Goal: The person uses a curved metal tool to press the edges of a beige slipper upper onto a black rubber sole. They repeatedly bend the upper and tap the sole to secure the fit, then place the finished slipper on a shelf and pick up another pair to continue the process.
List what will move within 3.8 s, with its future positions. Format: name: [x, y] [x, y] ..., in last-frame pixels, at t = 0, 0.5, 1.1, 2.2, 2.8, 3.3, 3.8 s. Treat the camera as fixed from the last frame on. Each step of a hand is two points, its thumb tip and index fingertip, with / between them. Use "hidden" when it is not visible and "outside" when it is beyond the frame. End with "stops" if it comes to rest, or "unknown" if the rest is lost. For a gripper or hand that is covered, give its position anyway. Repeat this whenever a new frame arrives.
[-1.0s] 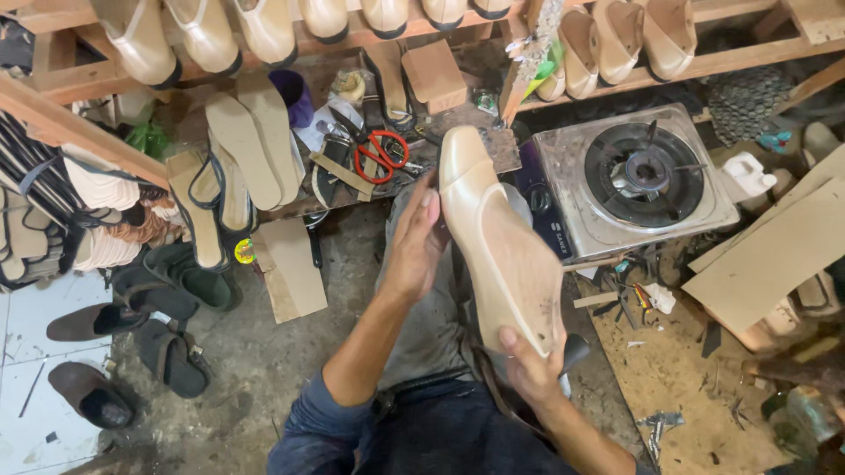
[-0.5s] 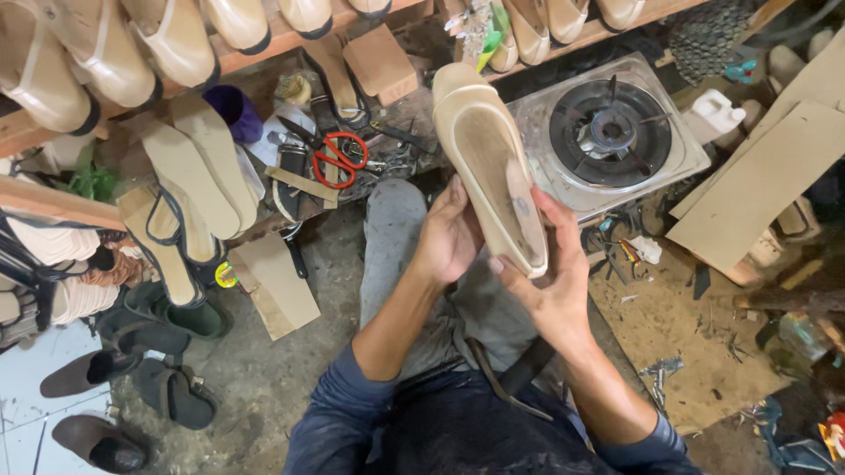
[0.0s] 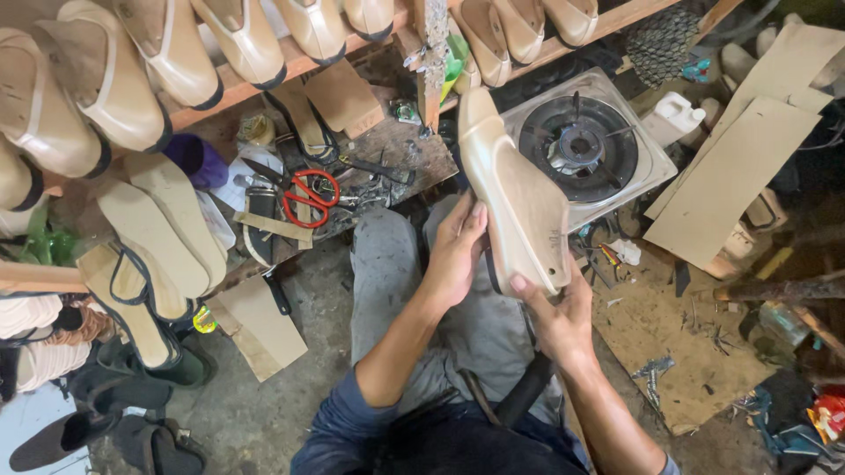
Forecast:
beige slipper with black sole: [512, 198] [553, 116] [523, 7] [522, 18] stops
beige slipper upper without sole: hidden hidden hidden hidden hidden outside [452, 221]
left hand: [482, 208]/[488, 181] [387, 252]/[393, 238] [389, 255]/[397, 243] [384, 254]/[391, 243] [386, 256]/[393, 243] [385, 251]/[391, 238] [440, 197]/[416, 163]
right hand: [516, 276]/[534, 239] [562, 162]/[573, 145] outside outside unknown

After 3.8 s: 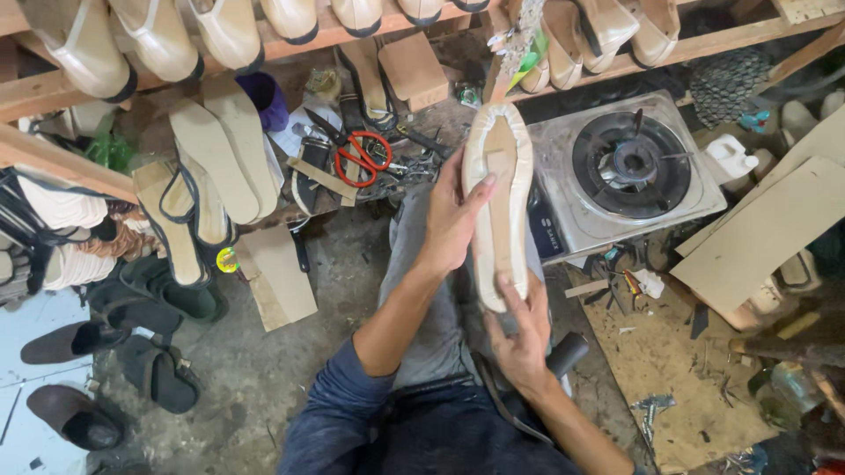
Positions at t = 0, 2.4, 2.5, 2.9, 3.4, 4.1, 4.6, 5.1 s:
beige slipper upper without sole: [498, 205] [459, 266] stops
stack of black rubber soles: hidden hidden hidden hidden hidden [423, 149] [435, 185] [440, 210]
single black rubber sole: hidden hidden hidden hidden hidden [469, 197] [503, 186] [568, 158]
right hand: [487, 312]/[504, 277] [508, 215]/[509, 193] [504, 215]/[507, 194] [505, 215]/[507, 196] [535, 143]/[508, 96] [465, 206]/[481, 169] [497, 186]/[498, 170] [567, 147]/[565, 136]

